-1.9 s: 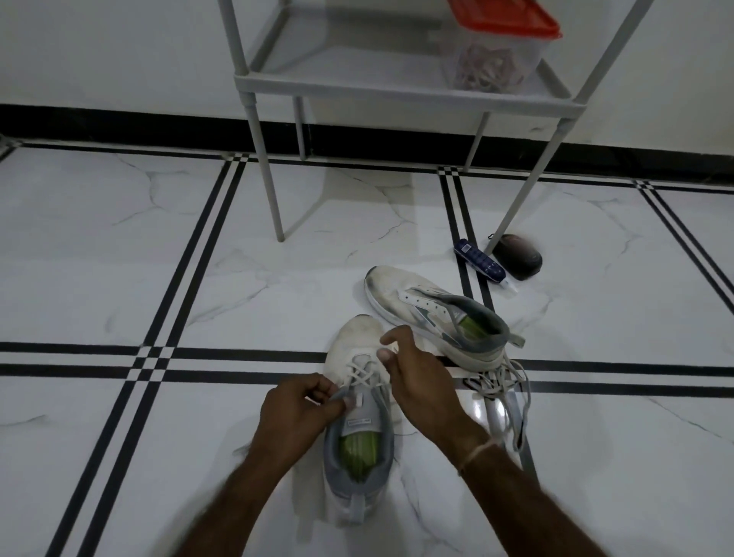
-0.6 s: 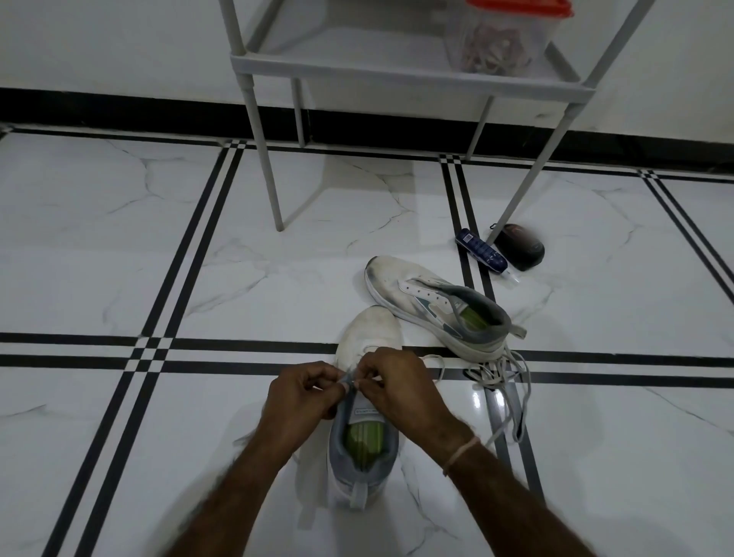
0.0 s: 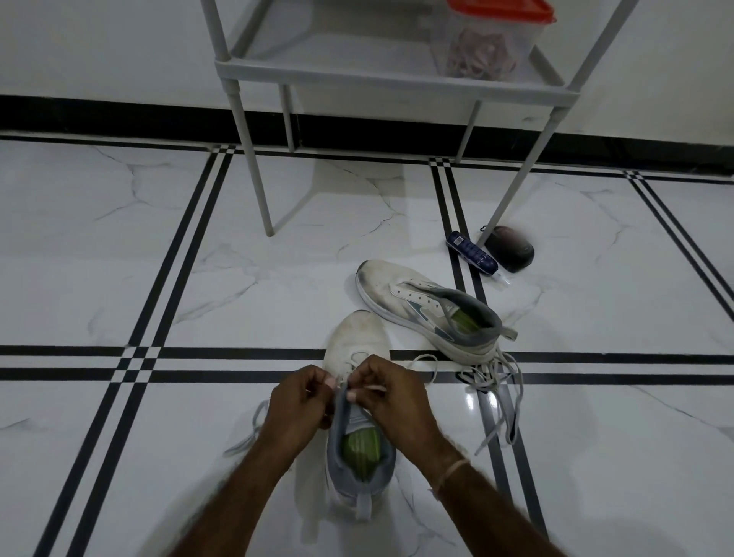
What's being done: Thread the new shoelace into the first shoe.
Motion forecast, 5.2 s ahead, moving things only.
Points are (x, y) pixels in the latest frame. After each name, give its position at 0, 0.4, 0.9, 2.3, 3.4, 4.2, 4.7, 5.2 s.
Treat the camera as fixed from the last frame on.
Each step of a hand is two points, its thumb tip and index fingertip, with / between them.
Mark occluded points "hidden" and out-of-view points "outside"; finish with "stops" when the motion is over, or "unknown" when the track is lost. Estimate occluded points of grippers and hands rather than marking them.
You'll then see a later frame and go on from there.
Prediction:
white sneaker with green insole: (359, 413) (357, 402) (357, 397) (364, 403) (364, 399) (359, 400) stops
white shoelace: (354, 373) (348, 365) (353, 362) (358, 367) (364, 345) (360, 362) stops
left hand: (330, 382)/(333, 392) (316, 367)/(324, 379) (318, 360)/(314, 368) (337, 382)/(334, 388) (347, 333)/(338, 319) (347, 350)/(351, 352) (362, 367)/(358, 366) (369, 380)/(364, 380)
right hand: (349, 394)/(352, 387) (355, 391)/(371, 382) (368, 374)/(381, 384) (372, 375)/(385, 384) (384, 324)/(373, 324) (381, 356)/(377, 357) (374, 386)/(373, 382) (385, 382)/(377, 382)

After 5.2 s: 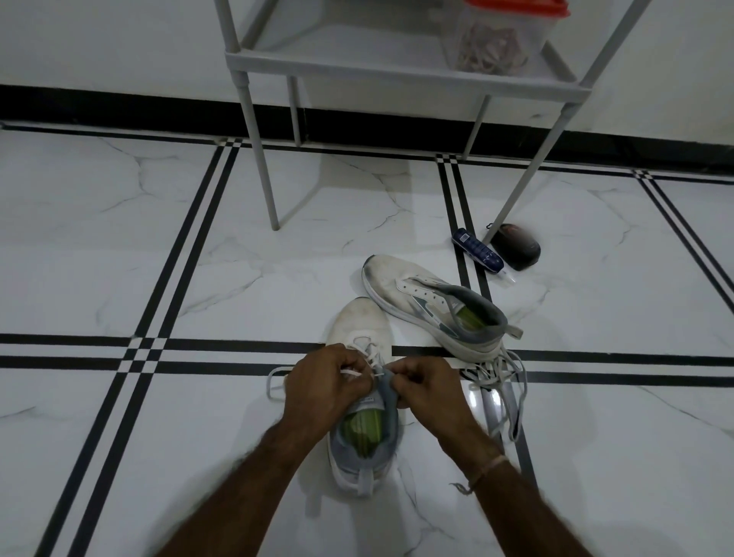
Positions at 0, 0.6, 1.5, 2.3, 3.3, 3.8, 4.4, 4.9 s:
left hand: (375, 374)/(369, 374) (373, 373)/(369, 377) (356, 371)/(345, 347) (357, 374)/(350, 373) (340, 384)/(345, 372) (336, 378)/(338, 389) (317, 363)/(313, 373) (311, 363)/(303, 369)
right hand: (390, 376)/(382, 376) (390, 373)/(384, 376) (478, 285)/(469, 298) (414, 327)/(400, 313) (350, 381)/(353, 382) (351, 390)/(361, 378) (366, 377)/(380, 378) (370, 376)/(382, 383)

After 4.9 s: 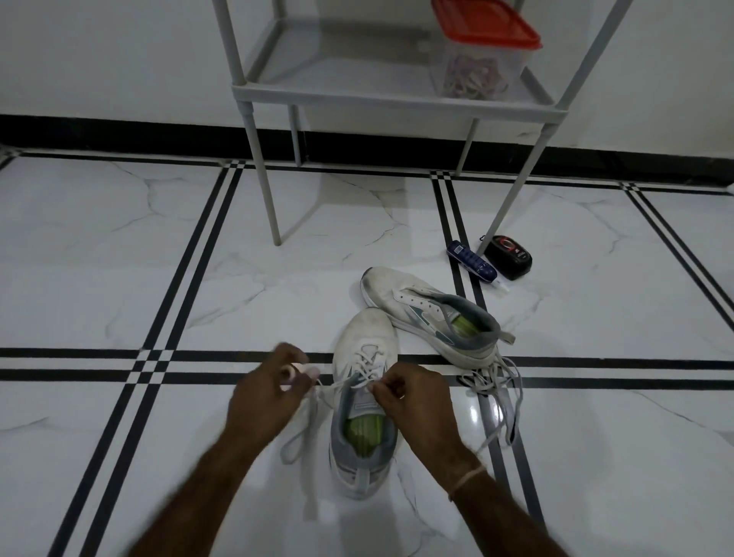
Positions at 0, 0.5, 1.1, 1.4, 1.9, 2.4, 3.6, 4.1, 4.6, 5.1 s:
white shoelace: (359, 369) (360, 369) (359, 361) (368, 355) (370, 365) (370, 364) (373, 368) (371, 371) (371, 376) (366, 376)
left hand: (312, 369)/(305, 376) (327, 391)/(321, 399) (330, 320)/(314, 319) (336, 346)/(344, 359) (367, 340)/(360, 353) (357, 330)/(358, 352) (378, 368)/(377, 369) (372, 392)/(371, 386) (383, 396)/(374, 393) (364, 390)/(362, 386)
right hand: (369, 382)/(380, 388) (371, 380)/(383, 391) (357, 331)/(353, 345) (436, 296)/(427, 298) (410, 323)/(400, 329) (414, 322)/(401, 329) (389, 366)/(386, 366) (387, 394)/(381, 384) (387, 394)/(377, 386) (462, 319)/(461, 325)

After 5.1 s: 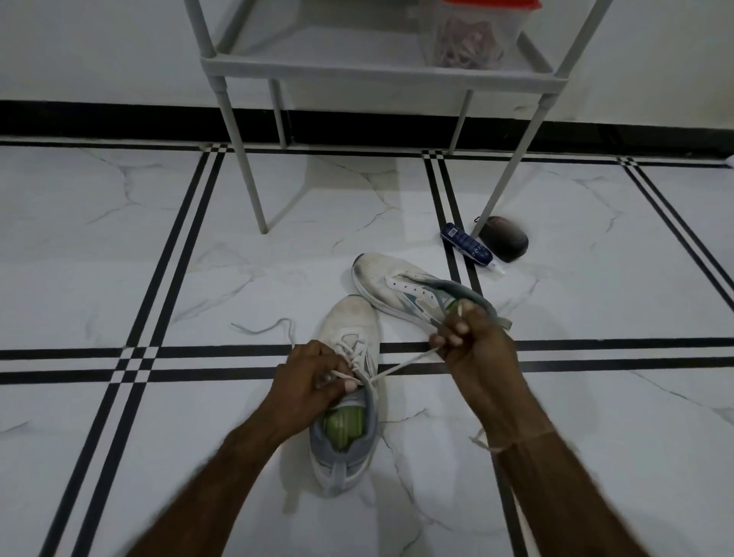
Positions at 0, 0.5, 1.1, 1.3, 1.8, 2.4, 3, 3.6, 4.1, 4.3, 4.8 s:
white shoelace: (359, 369) (356, 362) (361, 368) (364, 368) (361, 367) (372, 347) (356, 359) (362, 364) stops
left hand: (357, 384)/(355, 379) (344, 383)/(323, 343) (360, 391)/(335, 398) (343, 380)/(313, 398) (320, 356)/(315, 399) (372, 352)/(384, 360) (360, 352)/(361, 382) (352, 357)/(357, 384) (353, 357)/(357, 367) (283, 346)/(279, 333) (350, 378)/(356, 376)
right hand: (458, 307)/(456, 314) (449, 299)/(443, 312) (399, 351)/(388, 366) (407, 356)/(407, 373) (404, 347)/(419, 353) (373, 318)/(362, 323) (356, 372)/(368, 378) (425, 314)/(437, 337) (360, 374)/(378, 386) (377, 364)/(382, 388) (379, 359)/(377, 384)

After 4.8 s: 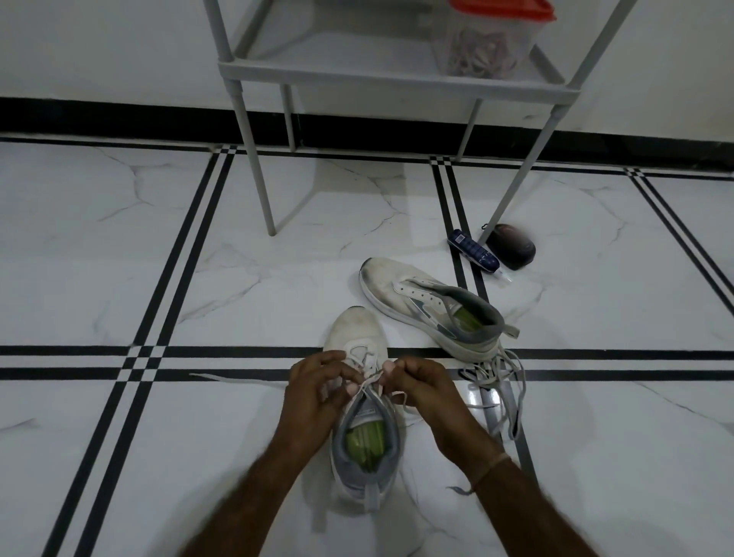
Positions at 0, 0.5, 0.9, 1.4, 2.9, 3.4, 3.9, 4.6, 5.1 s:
white shoelace: (366, 372) (364, 383) (365, 383) (362, 366) (378, 311) (390, 291) (382, 298) (375, 327) (377, 328)
left hand: (357, 382)/(363, 381) (318, 384)/(326, 402) (315, 387)/(325, 402) (367, 370)/(353, 388) (365, 191)/(385, 200) (404, 141)/(405, 137) (399, 146)/(400, 156) (358, 255)/(370, 264) (383, 300)/(393, 311)
right hand: (386, 363)/(384, 389) (420, 345)/(425, 367) (420, 347)/(421, 367) (382, 356)/(399, 392) (419, 202)/(399, 206) (430, 146)/(416, 163) (431, 163)/(404, 179) (385, 251)/(373, 269) (395, 253)/(380, 265)

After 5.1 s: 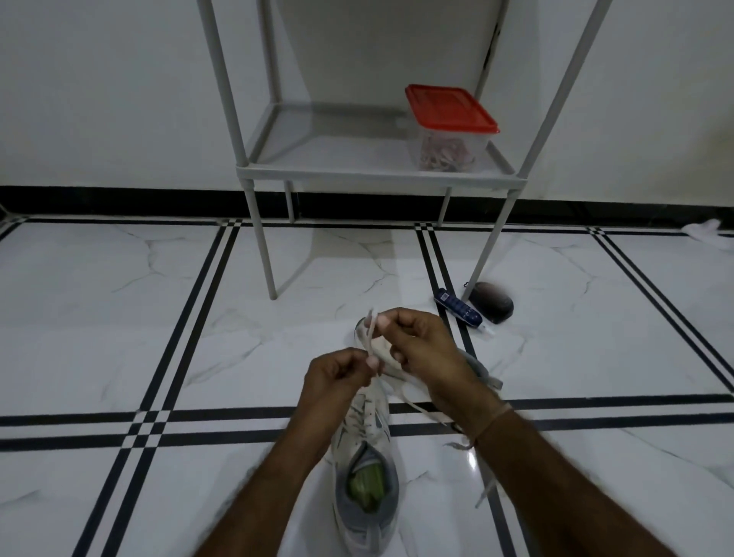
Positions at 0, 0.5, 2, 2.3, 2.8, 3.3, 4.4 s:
white sneaker with green insole: (365, 450) (365, 450) (361, 443) (363, 440) (361, 455) (361, 461) (357, 466)
white shoelace: (370, 385) (371, 400) (359, 417) (363, 411) (356, 419) (360, 423) (356, 434)
left hand: (374, 359)/(383, 368) (374, 414)/(380, 417) (343, 414)/(356, 421) (352, 408)/(360, 407) (360, 418)/(354, 410) (358, 411)/(357, 432) (354, 426)/(363, 446)
right hand: (383, 317)/(371, 328) (372, 373)/(367, 378) (378, 416)/(368, 427) (375, 399)/(366, 414) (366, 428)/(351, 420) (370, 417)/(368, 426) (364, 443)/(364, 438)

